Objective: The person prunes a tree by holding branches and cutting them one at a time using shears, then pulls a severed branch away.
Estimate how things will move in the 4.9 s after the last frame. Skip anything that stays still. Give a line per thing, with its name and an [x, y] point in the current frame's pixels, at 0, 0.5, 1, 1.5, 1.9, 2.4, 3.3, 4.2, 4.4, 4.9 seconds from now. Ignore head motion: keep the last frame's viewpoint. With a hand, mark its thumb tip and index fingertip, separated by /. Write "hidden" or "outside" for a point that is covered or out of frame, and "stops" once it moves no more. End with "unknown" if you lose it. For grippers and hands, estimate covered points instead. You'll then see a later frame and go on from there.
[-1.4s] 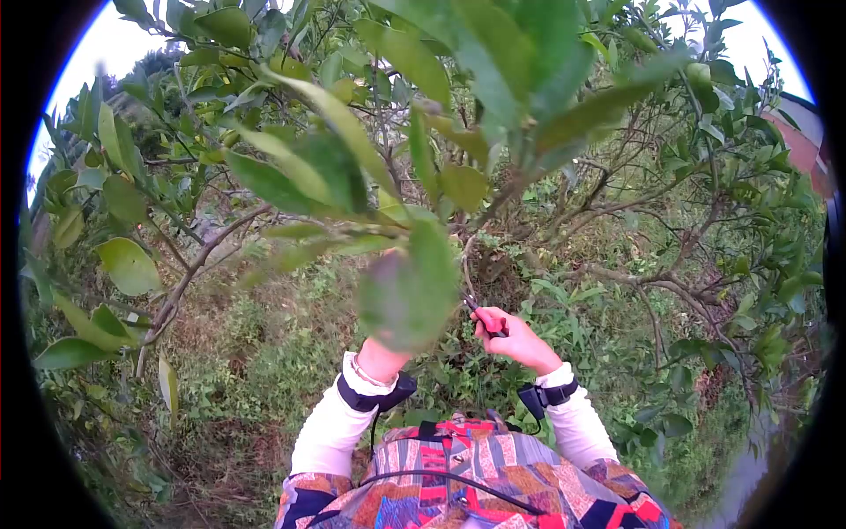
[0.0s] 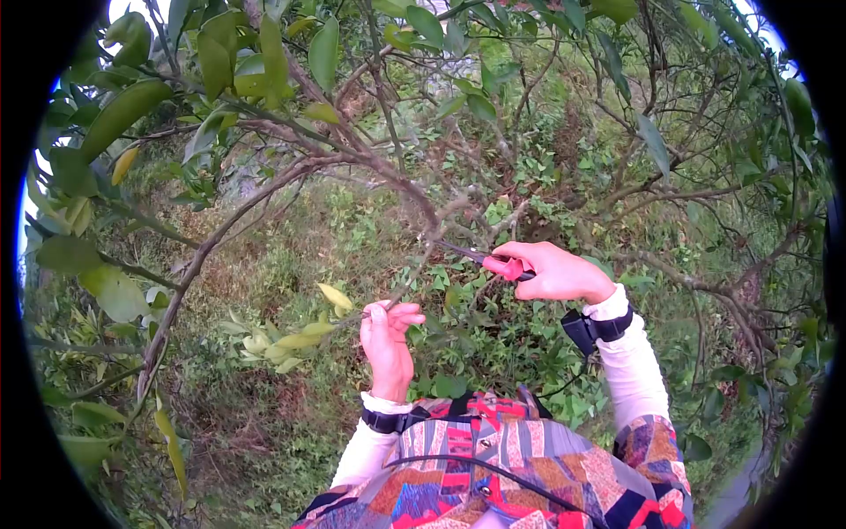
red-handled pruning shears: [496, 264] [497, 256] [489, 252] [498, 267] [514, 264] [515, 246] [524, 265] [529, 270] stops
thin twig with yellow-green leaves: [337, 323] [358, 323] [369, 326] [356, 315] [373, 264] [319, 280] [352, 258] [363, 248] [361, 267] [350, 244]
left hand: [371, 303]/[386, 299] [393, 303]/[409, 301] [402, 304]/[417, 304] [395, 291]/[408, 292] [410, 250]/[419, 251] [394, 256]/[403, 258] [396, 248]/[404, 249] [398, 237]/[410, 236] [403, 238]/[431, 243] [414, 231]/[427, 234]
right hand: [522, 289]/[499, 256] [534, 274]/[516, 243] [518, 274]/[504, 252] [527, 290]/[509, 261] [537, 288]/[522, 258] [536, 270]/[514, 247] [543, 289]/[522, 269] [551, 299]/[535, 261] stops

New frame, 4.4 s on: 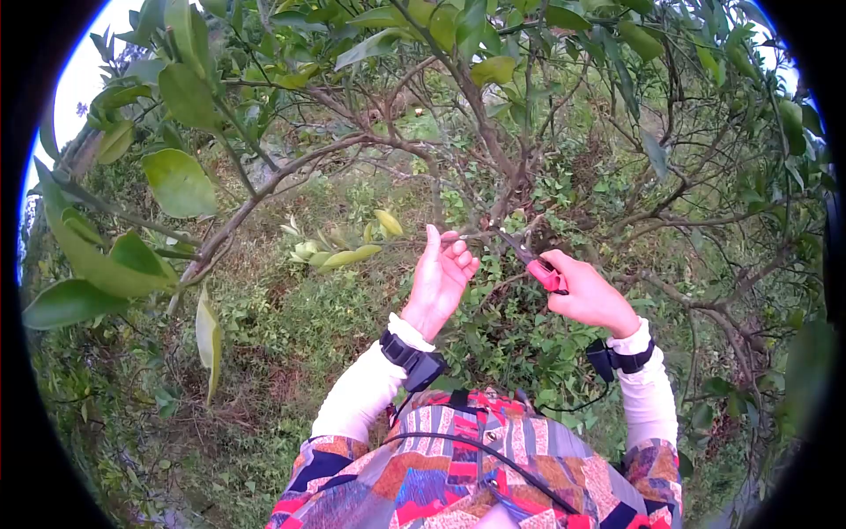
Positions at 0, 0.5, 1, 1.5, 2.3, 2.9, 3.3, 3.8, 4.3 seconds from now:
red-handled pruning shears: [535, 266] [541, 265] [533, 250] [530, 264] [491, 330] [439, 321] [356, 311] [295, 304] [289, 307]
thin twig with yellow-green leaves: [386, 243] [379, 220] [380, 223] [388, 218] [382, 257] [286, 281] [249, 312] [235, 327] [280, 343]
left hand: [429, 223]/[454, 231] [440, 216]/[451, 221] [438, 221]/[449, 223] [440, 221]/[453, 225] [402, 245]/[414, 249] [315, 290]/[325, 286] [274, 327]/[281, 322] [243, 351]/[249, 350] [267, 359]/[268, 360]
right hand: [558, 294]/[549, 266] [562, 292]/[550, 261] [560, 274]/[543, 246] [552, 290]/[537, 260] [514, 352]/[493, 329] [462, 340]/[447, 314] [370, 329]/[362, 312] [303, 317]/[300, 305] [293, 316]/[296, 310]

